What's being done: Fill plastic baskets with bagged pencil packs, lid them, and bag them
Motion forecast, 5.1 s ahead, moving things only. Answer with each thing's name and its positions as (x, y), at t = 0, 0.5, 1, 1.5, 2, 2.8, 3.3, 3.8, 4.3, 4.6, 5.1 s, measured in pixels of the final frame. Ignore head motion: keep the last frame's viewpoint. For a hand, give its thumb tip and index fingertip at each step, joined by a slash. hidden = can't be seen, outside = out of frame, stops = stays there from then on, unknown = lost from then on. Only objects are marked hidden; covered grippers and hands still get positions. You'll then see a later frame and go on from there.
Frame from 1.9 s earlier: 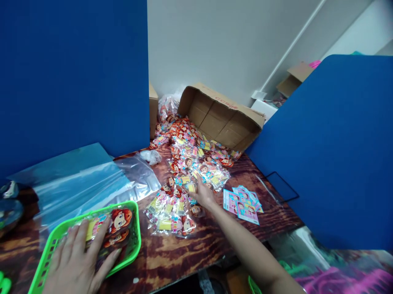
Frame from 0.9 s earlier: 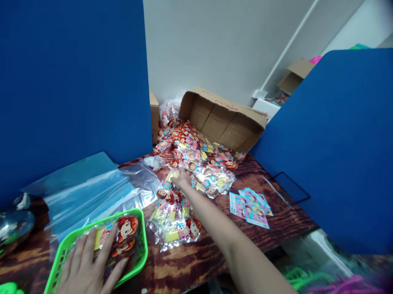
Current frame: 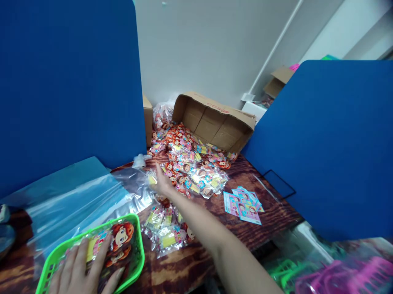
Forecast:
stack of bagged pencil packs: (174, 238) (174, 238) (174, 238) (174, 238) (174, 238) (183, 242) (177, 258) (174, 271) (175, 270) (177, 276) (178, 274)
bagged pencil pack: hidden (199, 184) (203, 192) (181, 199) (178, 212) hidden hidden hidden hidden hidden hidden
right hand: (151, 186)/(155, 170) (193, 185)/(193, 178) (195, 190)/(196, 186) (194, 201)/(188, 202) (185, 207)/(174, 203) (186, 247)/(183, 234) (174, 254)/(161, 249) (174, 271)/(168, 263) (171, 244)/(169, 235) (173, 250)/(169, 240) (156, 216)/(148, 212)

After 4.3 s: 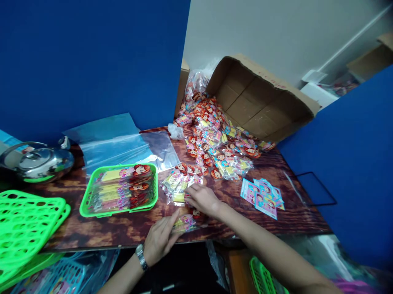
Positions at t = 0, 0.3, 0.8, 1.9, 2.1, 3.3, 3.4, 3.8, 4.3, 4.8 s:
bunch of bagged pencil packs: (180, 181) (180, 181) (180, 184) (183, 181) (183, 183) (199, 191) (198, 186) (191, 199) (188, 208) hidden
left hand: (178, 232)/(179, 212) (177, 236)/(183, 220) (175, 237)/(184, 221) (175, 238)/(184, 221) (174, 237)/(184, 221) (176, 232)/(180, 216) (177, 231)/(181, 217) (177, 233)/(184, 224) (173, 230)/(181, 221) (178, 228)/(182, 209)
right hand: (185, 203)/(184, 196) (186, 208)/(183, 200) (174, 178)/(168, 173) (175, 176)/(174, 170) (176, 173)/(169, 168) (200, 189)/(192, 185) (198, 192)/(191, 182) (189, 206)/(183, 194) (186, 220)/(178, 210) (185, 219)/(173, 195)

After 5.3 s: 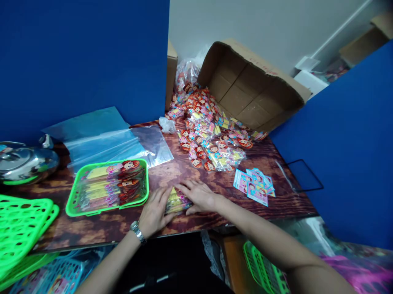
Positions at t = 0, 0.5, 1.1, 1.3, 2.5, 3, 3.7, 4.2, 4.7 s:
green plastic basket: (109, 187) (109, 187) (109, 187) (109, 187) (120, 192) (164, 185) (162, 186) (158, 198) (158, 198)
stack of bagged pencil packs: (178, 201) (177, 201) (183, 192) (182, 187) (185, 176) (197, 163) (195, 165) (192, 156) (179, 168)
left hand: (174, 210)/(173, 188) (175, 210)/(173, 188) (176, 203)/(173, 183) (174, 199)/(172, 181) (81, 235)/(95, 231) (202, 189)/(201, 185) (141, 166)/(141, 165) (120, 203)/(117, 192) (183, 181)/(172, 144)
right hand: (187, 211)/(175, 186) (182, 211)/(174, 187) (198, 182)/(198, 169) (189, 183)/(194, 164) (187, 184)/(186, 173) (192, 172)/(197, 162) (191, 174)/(194, 163) (191, 168)/(194, 155) unknown

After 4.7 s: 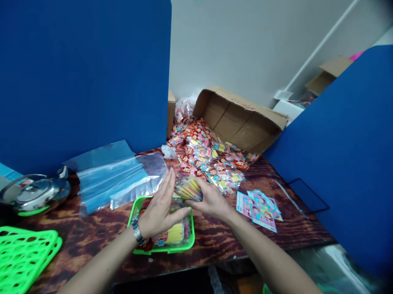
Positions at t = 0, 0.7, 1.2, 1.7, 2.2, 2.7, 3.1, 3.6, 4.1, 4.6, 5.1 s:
stack of bagged pencil packs: (180, 191) (160, 211) (157, 217) (160, 219) (158, 215) (159, 213) (158, 215) (158, 216) (158, 217) (158, 216) (161, 220)
left hand: (184, 204)/(174, 170) (167, 257)/(166, 232) (167, 258)/(164, 242) (160, 261)/(162, 249) (167, 226)/(172, 207) (158, 235)/(168, 228) (163, 237)/(169, 226) (165, 243)/(167, 240) (165, 245)/(166, 242) (163, 242)/(167, 228) (163, 230)/(168, 206)

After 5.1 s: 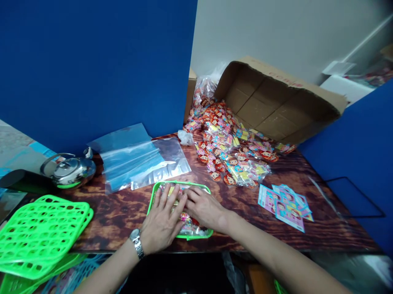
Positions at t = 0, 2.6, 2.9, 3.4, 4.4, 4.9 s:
green perforated basket lid: (41, 229) (26, 241) (31, 217) (206, 197) (178, 211) (177, 207)
stack of bagged pencil packs: (181, 207) hidden (188, 217) (180, 206) hidden hidden
right hand: (185, 210)/(183, 207) (67, 215)/(69, 204) (92, 181)/(88, 179) (218, 180)/(215, 184) (194, 184)/(193, 185) (191, 184)/(191, 181)

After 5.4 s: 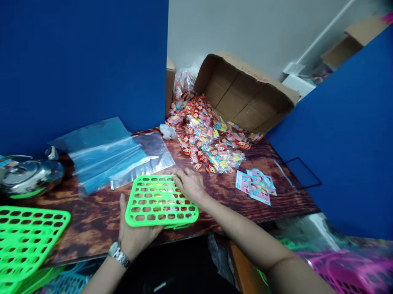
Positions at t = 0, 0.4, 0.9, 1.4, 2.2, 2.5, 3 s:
right hand: (174, 176)/(176, 175) (174, 176)/(176, 174) (173, 178)/(172, 174) (169, 180)/(168, 174) (169, 179)/(166, 174) (168, 177)/(167, 176) (168, 178)/(168, 177)

